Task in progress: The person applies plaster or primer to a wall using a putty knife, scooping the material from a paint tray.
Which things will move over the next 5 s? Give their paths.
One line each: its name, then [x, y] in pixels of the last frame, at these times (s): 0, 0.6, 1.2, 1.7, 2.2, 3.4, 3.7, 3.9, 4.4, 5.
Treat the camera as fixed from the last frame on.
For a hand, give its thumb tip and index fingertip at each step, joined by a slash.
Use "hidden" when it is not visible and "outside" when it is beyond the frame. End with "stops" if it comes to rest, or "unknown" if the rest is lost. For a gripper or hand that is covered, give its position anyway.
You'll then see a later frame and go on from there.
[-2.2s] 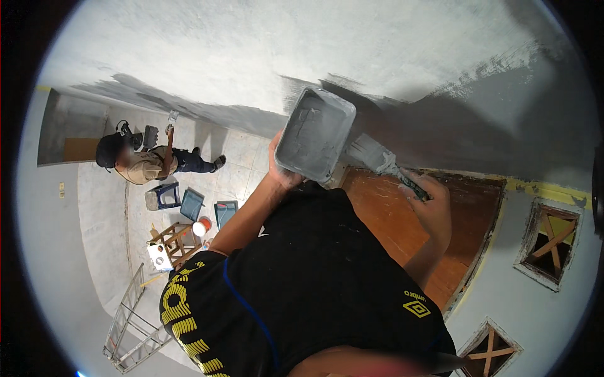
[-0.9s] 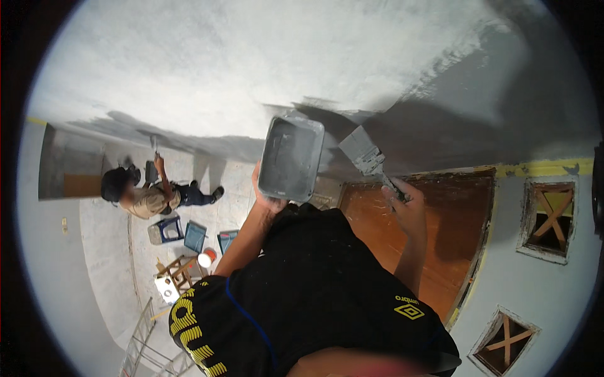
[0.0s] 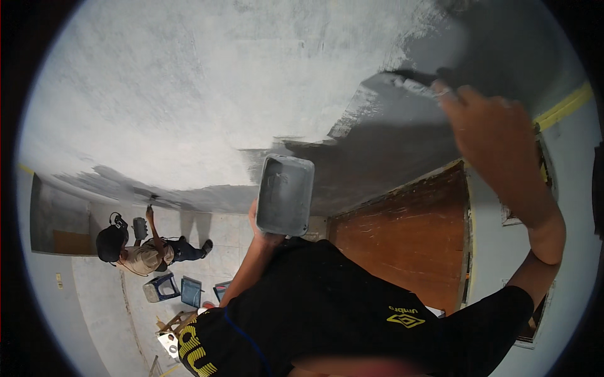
gray rectangular paint tray: [285, 195] [286, 194] [283, 197] [289, 194] [292, 195] [294, 192] [289, 192] [292, 191] [320, 186] [322, 188]
wide paint-covered brush: [415, 88] [394, 118] [427, 81] [425, 82] [345, 152] [349, 157] [360, 142] [442, 74] [493, 38] hidden
left hand: [256, 195]/[277, 183] [260, 192]/[280, 182] [259, 193]/[279, 181] [266, 189]/[288, 179] [268, 191]/[289, 180] [268, 186]/[291, 174] [264, 187]/[287, 175] [268, 183]/[294, 167] [291, 179]/[312, 175] [298, 177]/[320, 176]
right hand: [465, 114]/[449, 89] [435, 156]/[415, 124] [481, 114]/[463, 84] [471, 140]/[454, 99] [377, 172]/[370, 158] [375, 176]/[375, 178] [389, 160]/[382, 153] [493, 107]/[482, 87] unknown

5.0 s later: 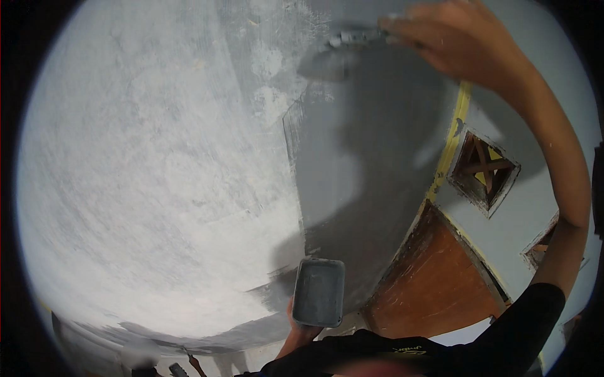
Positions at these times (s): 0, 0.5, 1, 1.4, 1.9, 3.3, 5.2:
gray rectangular paint tray: [319, 292] [320, 291] [323, 291] [318, 292] [314, 293] [312, 295] [301, 300]
wide paint-covered brush: [359, 38] [360, 33] [357, 87] [387, 8] [352, 63] [326, 289] [350, 285]
left hand: [296, 292]/[312, 284] [297, 293]/[314, 283] [300, 291]/[318, 282] [293, 294]/[310, 283] [291, 294]/[307, 283] [287, 298]/[304, 285] [280, 306]/[292, 295]
right hand: [413, 39]/[398, 27] [420, 53]/[395, 28] [415, 90]/[391, 78] [409, 13]/outside [410, 79]/[381, 62] [350, 283]/[338, 277] [372, 285]/[367, 275]

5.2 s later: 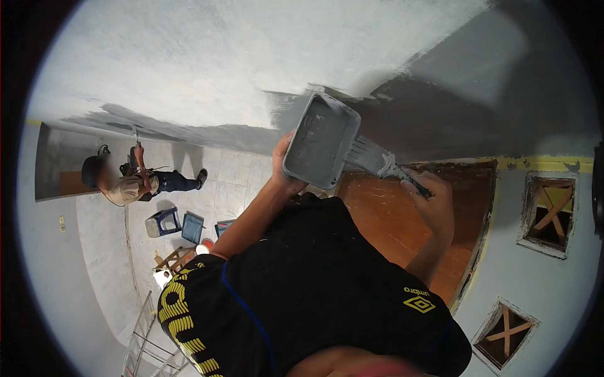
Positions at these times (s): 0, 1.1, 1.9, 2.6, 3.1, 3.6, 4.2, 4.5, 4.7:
gray rectangular paint tray: [322, 139] [300, 143] [309, 138] [335, 148] [349, 151] [352, 150] [366, 154] [364, 152] [367, 147]
wide paint-covered brush: [385, 165] [356, 167] [445, 134] hidden hidden hidden hidden hidden hidden
left hand: [293, 132]/[316, 127] [270, 142]/[290, 131] [277, 136]/[304, 124] [305, 138]/[332, 133] [321, 138]/[345, 137] [328, 134]/[354, 136] [348, 141]/[368, 143] [340, 135]/[364, 138] [346, 130]/[371, 134]
right hand: [406, 186]/[408, 170] [383, 177]/[378, 182] [472, 166]/[478, 149] unknown

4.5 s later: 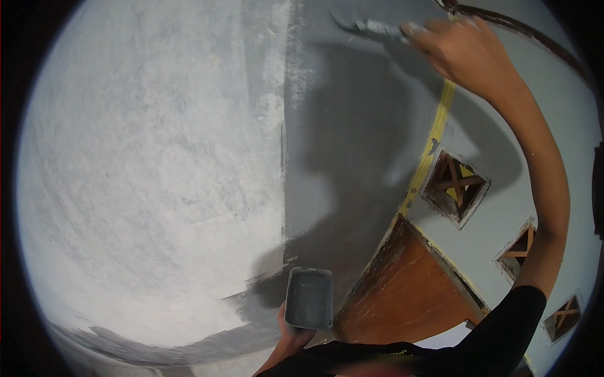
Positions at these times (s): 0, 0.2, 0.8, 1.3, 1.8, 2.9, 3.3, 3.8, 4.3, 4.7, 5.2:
gray rectangular paint tray: [310, 298] [307, 294] [311, 291] [304, 291] [311, 289] [317, 288] [316, 290] [307, 299] [293, 307] [293, 310] [298, 311]
wide paint-covered brush: [379, 29] [400, 11] hidden hidden hidden hidden [358, 42] [334, 150] [333, 205] [316, 297] [317, 307]
left hand: [288, 299]/[302, 290] [287, 294]/[303, 285] [291, 291]/[307, 283] [282, 292]/[300, 282] [287, 290]/[303, 280] [297, 286]/[312, 279] [296, 291]/[312, 282] [286, 301]/[303, 289] [272, 309]/[289, 295] [272, 312]/[286, 301] [278, 313]/[291, 305]
right hand: [427, 42]/[412, 26] [436, 19]/[424, 4] outside outside outside outside [411, 48]/[400, 36] [385, 176]/[373, 162] [375, 217]/[365, 202] [340, 293]/[333, 285] [337, 304]/[332, 296]

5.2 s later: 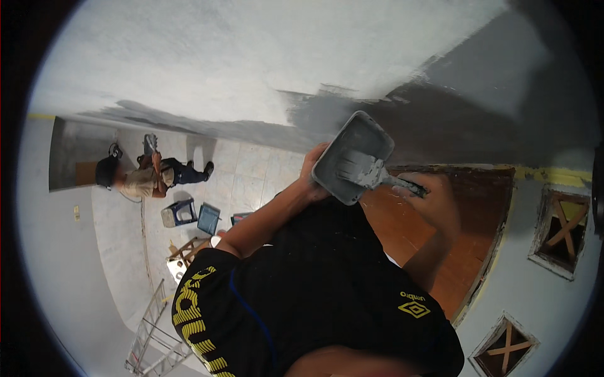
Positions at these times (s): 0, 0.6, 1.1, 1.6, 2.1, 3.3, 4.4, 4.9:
gray rectangular paint tray: [353, 157] [355, 156] [344, 149] [336, 151] [337, 149] [291, 141] [299, 143] [299, 143]
wide paint-covered brush: [377, 174] [367, 173] [398, 170] [413, 170] [398, 185] [382, 149] [450, 105] [364, 130]
left hand: [330, 143]/[351, 144] [334, 141]/[355, 143] [319, 137]/[343, 134] [308, 141]/[330, 136] [308, 140]/[329, 137] [256, 144]/[278, 133] [263, 143]/[284, 133] [264, 144]/[284, 136]
right hand: [398, 191]/[401, 177] [389, 188]/[391, 174] [416, 193]/[421, 181] [426, 195]/[432, 184] [417, 205]/[410, 209] [384, 173]/[376, 175] [441, 139]/[425, 122] [368, 148]/[360, 156]

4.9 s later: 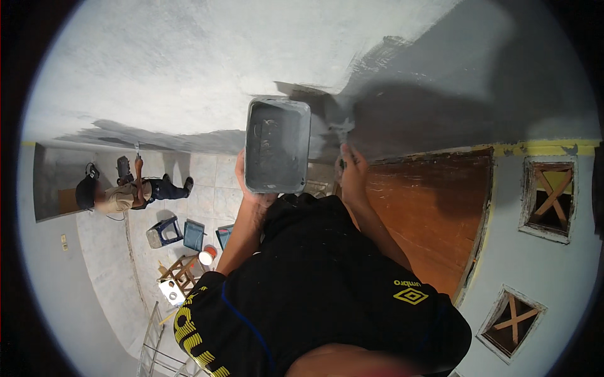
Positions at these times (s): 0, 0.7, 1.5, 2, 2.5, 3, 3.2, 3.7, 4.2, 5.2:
gray rectangular paint tray: [277, 145] [272, 141] [270, 142] [270, 143] [270, 142] [264, 147] [274, 150] [311, 147] [318, 147] [326, 148]
wide paint-covered brush: [341, 126] [416, 71] [331, 132] [380, 85] [478, 12] [335, 120] [350, 128] [346, 152] [339, 148] [358, 142]
left hand: [243, 149]/[263, 139] [237, 145]/[257, 131] [237, 146]/[259, 133] [239, 144]/[261, 129] [236, 147]/[259, 130] [238, 151]/[258, 137] [247, 149]/[266, 138] [282, 139]/[309, 134] [291, 138]/[316, 132] [299, 136]/[327, 134]
right hand: [346, 143]/[339, 152] [414, 102]/[390, 107] [333, 146]/[322, 153] [377, 114]/[359, 122] [462, 37]/[430, 49] [338, 141]/[329, 149] [358, 151]/[350, 154] [374, 164]/[376, 154] [359, 164]/[361, 150] [375, 161]/[376, 149]

